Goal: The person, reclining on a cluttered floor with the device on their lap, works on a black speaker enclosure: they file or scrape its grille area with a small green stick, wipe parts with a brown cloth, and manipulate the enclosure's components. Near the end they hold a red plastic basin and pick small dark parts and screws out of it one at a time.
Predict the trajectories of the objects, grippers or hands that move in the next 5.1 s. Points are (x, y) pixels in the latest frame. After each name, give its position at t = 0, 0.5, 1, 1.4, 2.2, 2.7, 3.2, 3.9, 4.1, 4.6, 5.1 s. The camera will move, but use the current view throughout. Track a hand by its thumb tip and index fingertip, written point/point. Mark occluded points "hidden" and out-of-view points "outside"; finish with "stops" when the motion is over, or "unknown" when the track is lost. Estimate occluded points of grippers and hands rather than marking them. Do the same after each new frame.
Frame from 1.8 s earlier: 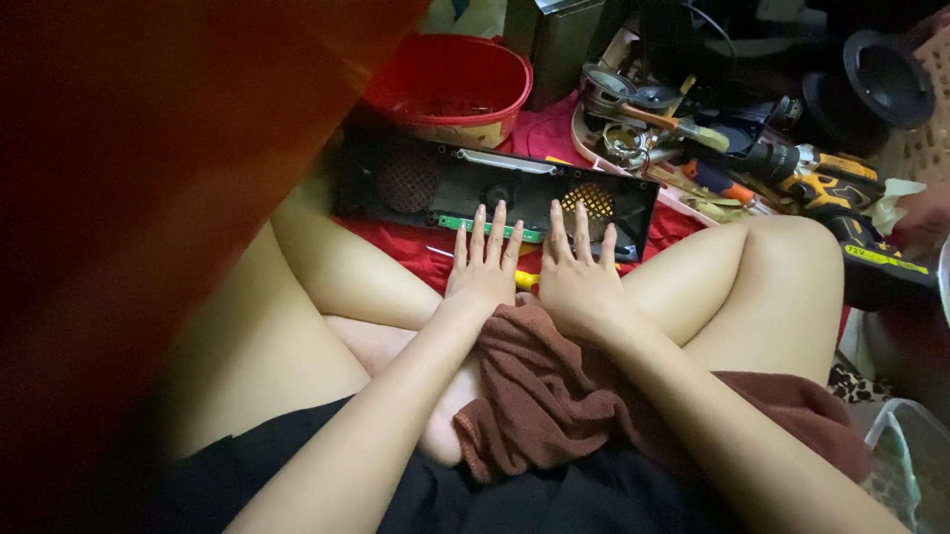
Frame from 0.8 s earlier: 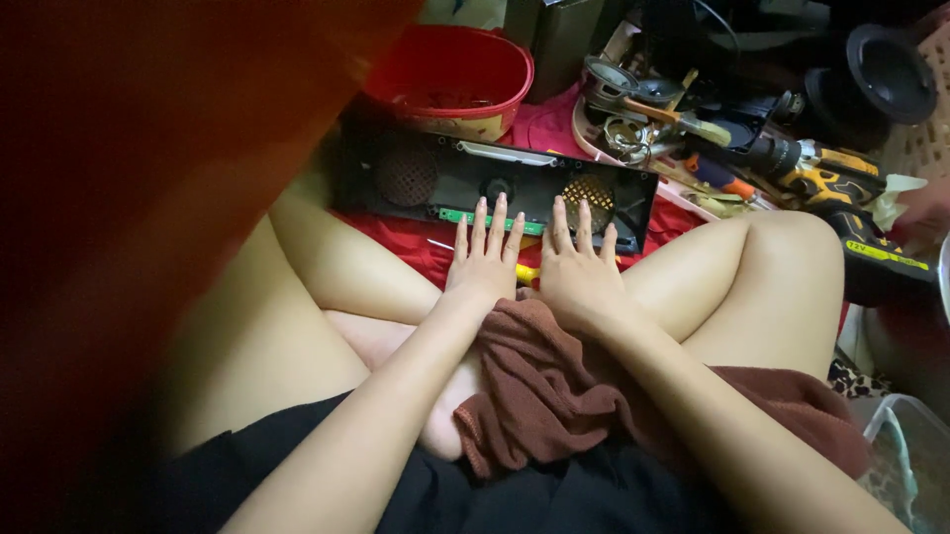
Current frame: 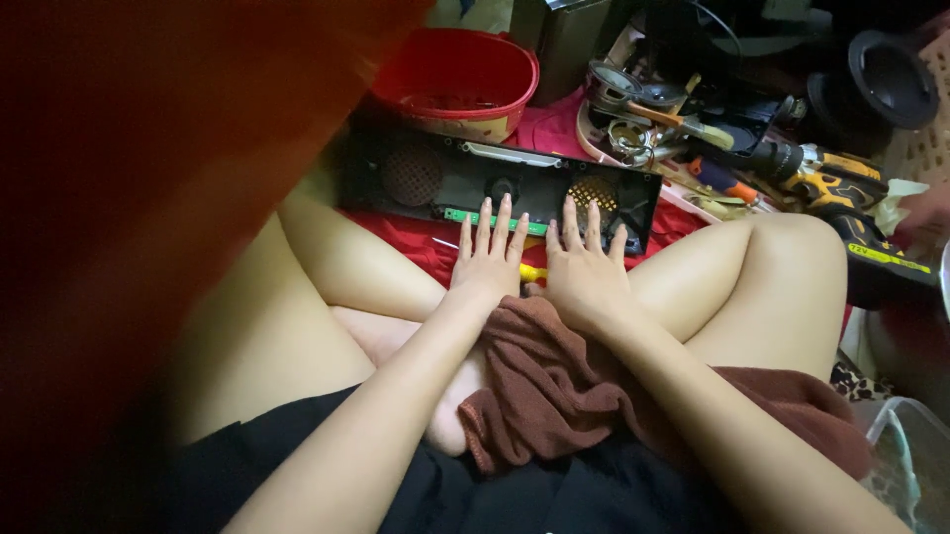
narrow green circuit board: (496, 221) (496, 221) (496, 221) (496, 221) (496, 219) (501, 190) (506, 190) (506, 188) (506, 189) (505, 191) (506, 197)
left hand: (514, 268)/(525, 215) (516, 268)/(527, 215) (510, 266)/(526, 215) (507, 263)/(525, 214) (513, 263)/(521, 212) (518, 236)/(526, 184) (514, 204)/(532, 182) (521, 200)/(535, 184) (521, 201)/(531, 188) (525, 207)/(535, 183) (526, 207)/(535, 194)
right hand: (533, 288)/(558, 226) (532, 283)/(559, 229) (540, 287)/(561, 229) (554, 234)/(559, 209) (557, 228)/(567, 223) (563, 189)/(576, 191) (568, 183)/(579, 189) (572, 184)/(582, 192) (571, 185)/(579, 193) (569, 185)/(576, 191) (568, 193)/(574, 199)

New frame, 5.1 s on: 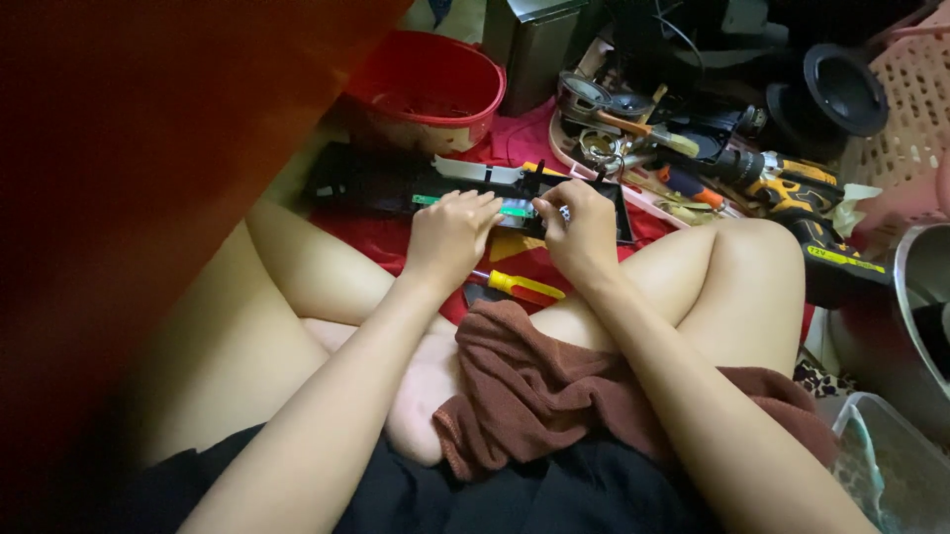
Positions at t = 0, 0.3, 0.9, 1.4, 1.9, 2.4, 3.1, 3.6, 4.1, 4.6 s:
narrow green circuit board: (475, 206) (473, 214) (467, 223) (466, 225) (465, 227) stops
left hand: (494, 216)/(503, 203) (485, 215)/(497, 224) (491, 229)/(489, 226) (489, 233)/(489, 228) (486, 236)/(488, 232) (459, 238)/(453, 223) (450, 230)/(445, 225) (447, 232)/(445, 226) (447, 238)/(446, 225) (439, 233)/(440, 223)
right hand: (535, 202)/(541, 207) (533, 209)/(536, 215) (527, 227)/(531, 228) (525, 230)/(532, 230) (510, 248)/(509, 236) (507, 239)/(506, 230) (490, 242)/(482, 233) (487, 247)/(485, 235) (477, 231)/(474, 226) (480, 237)/(473, 228)

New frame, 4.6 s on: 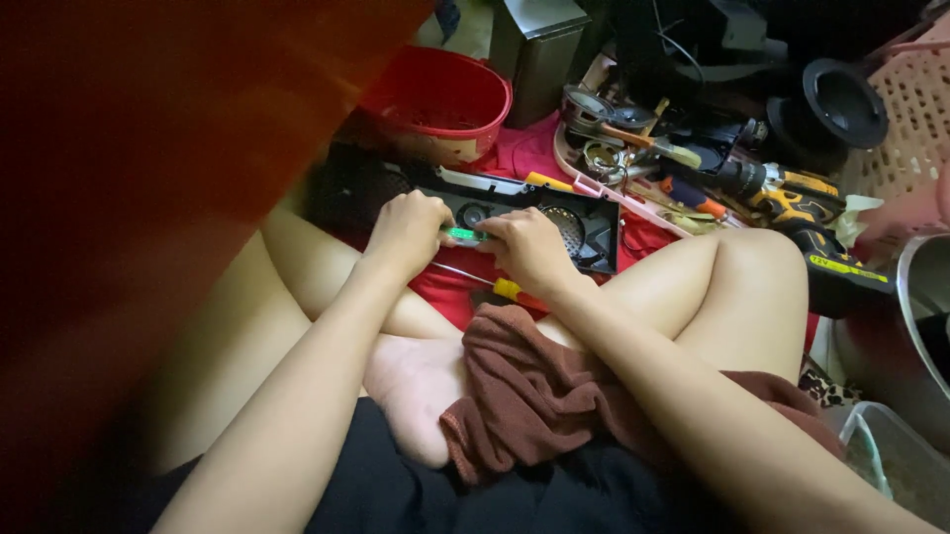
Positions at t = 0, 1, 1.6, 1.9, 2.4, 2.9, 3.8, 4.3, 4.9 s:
left hand: (446, 239)/(446, 229) (447, 237)/(449, 229) (446, 237)/(449, 227) (447, 237)/(450, 227) (449, 242)/(453, 221) (462, 232)/(465, 233) stops
right hand: (487, 243)/(479, 234) (505, 247)/(499, 243) (511, 238)/(503, 235) (509, 246)/(511, 236) (537, 222)/(546, 226) (546, 228)/(570, 255) (565, 213)/(557, 242) (549, 223)/(544, 260) (532, 231)/(541, 216)

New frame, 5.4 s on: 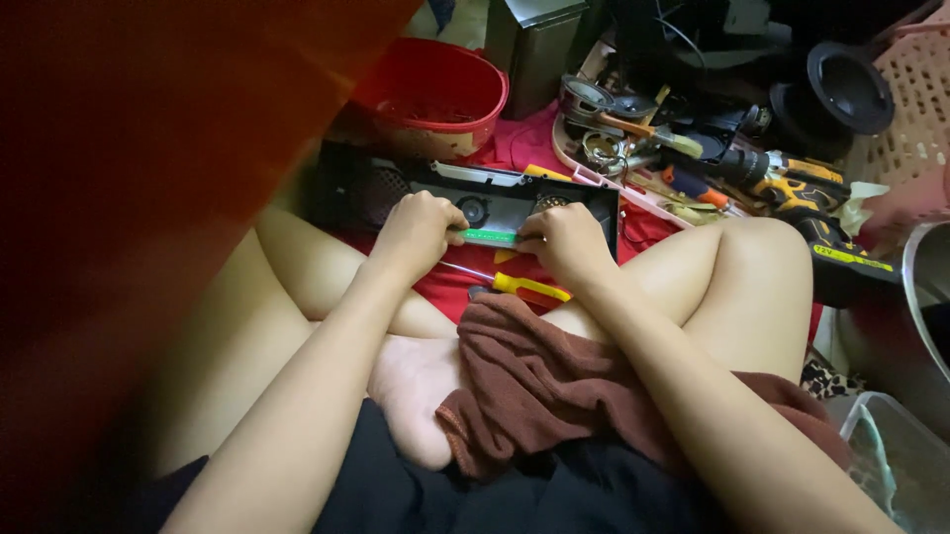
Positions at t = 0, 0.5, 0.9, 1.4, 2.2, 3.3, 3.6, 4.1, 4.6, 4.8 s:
black speaker enclosure panel: (469, 205) (474, 205) (471, 207) (469, 206) (475, 210) (478, 216) (370, 185) stops
red plastic basin: (425, 98) (425, 98) (425, 98) (425, 98) (425, 98) (425, 98) (425, 98) (428, 104) (498, 83) (614, 116)
left hand: (460, 235)/(467, 229) (445, 229)/(445, 225) (445, 230)/(444, 229) (445, 234)/(442, 230) (448, 224)/(459, 229) (475, 240)/(477, 225) (465, 208)/(461, 201) (443, 141)/(421, 198) (433, 176)/(415, 168) (436, 196)/(412, 161)
right hand: (521, 243)/(521, 241) (525, 240)/(521, 238) (522, 220)/(550, 231) (517, 229)/(546, 256) (522, 222)/(537, 252) (540, 209)/(548, 248) (544, 190)/(552, 229) (491, 113)/(499, 167) (581, 93)/(572, 125) (710, 154)/(697, 185)

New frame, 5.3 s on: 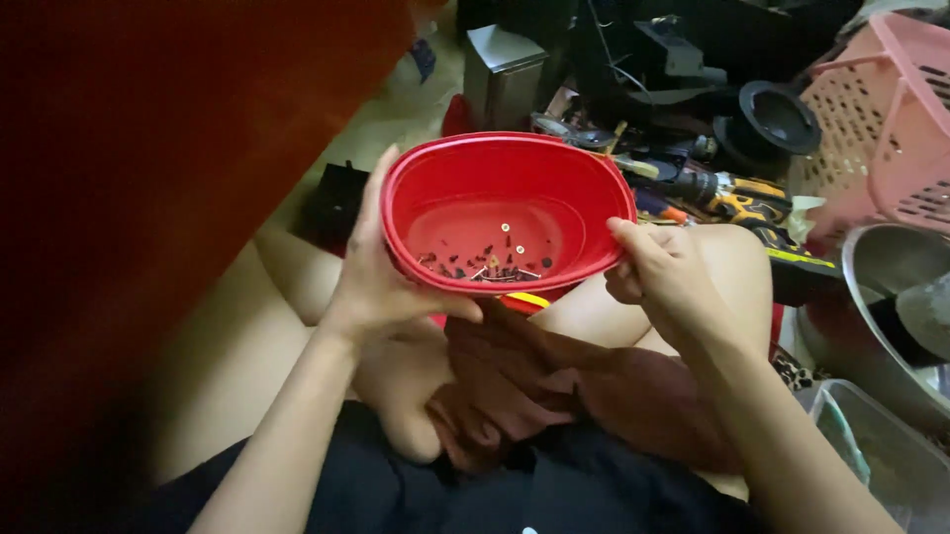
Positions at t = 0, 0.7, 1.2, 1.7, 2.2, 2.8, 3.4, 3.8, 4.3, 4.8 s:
red plastic basin: (508, 215) (487, 232) (485, 236) (482, 243) (479, 250) (475, 257) stops
left hand: (493, 316)/(401, 148) (479, 311)/(425, 194) (475, 311)/(427, 201) (466, 320)/(431, 203) (458, 318)/(421, 223) (453, 330)/(422, 234) (453, 336)/(427, 238) (453, 335)/(426, 238) (455, 339)/(425, 226) (451, 345)/(391, 196)
right hand: (616, 215)/(629, 267) (606, 237)/(603, 294) (627, 243)/(617, 286) (513, 261)/(509, 258) (596, 211)/(594, 194) (581, 229)/(573, 219) (580, 238)/(568, 223) (577, 238)/(565, 222) (572, 233)/(557, 226) (578, 237)/(561, 226)

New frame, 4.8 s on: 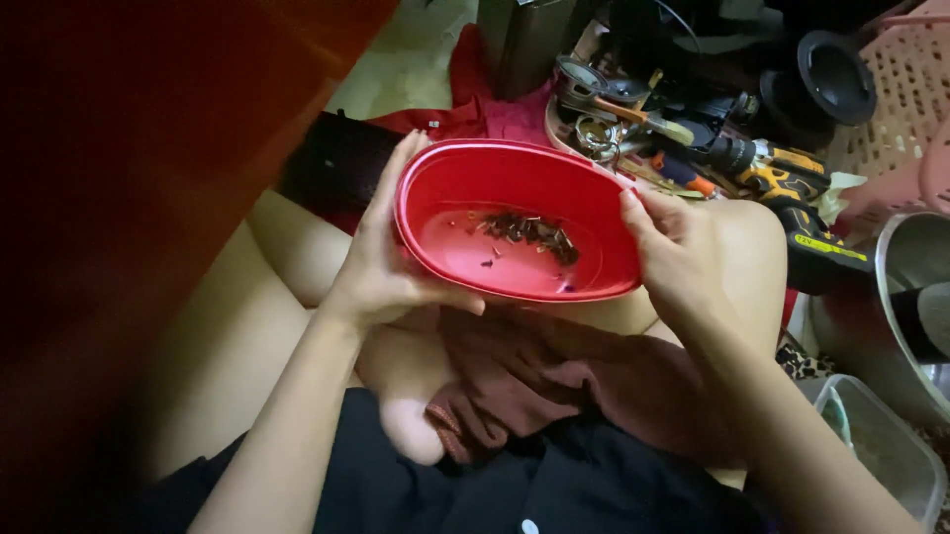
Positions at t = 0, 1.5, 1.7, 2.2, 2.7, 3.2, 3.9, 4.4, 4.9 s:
red plastic basin: (521, 221) (509, 226) (511, 225) (509, 229) stops
left hand: (477, 312)/(418, 136) (490, 300)/(447, 180) (480, 302)/(448, 172) (488, 307)/(449, 177) stops
right hand: (629, 199)/(609, 184) (623, 182)/(642, 150) (551, 225)/(552, 195) (475, 267)/(478, 259) (470, 261)/(476, 261) (478, 271)/(482, 259) (479, 262)/(486, 257) (499, 273)/(500, 260) (486, 272)/(489, 261)

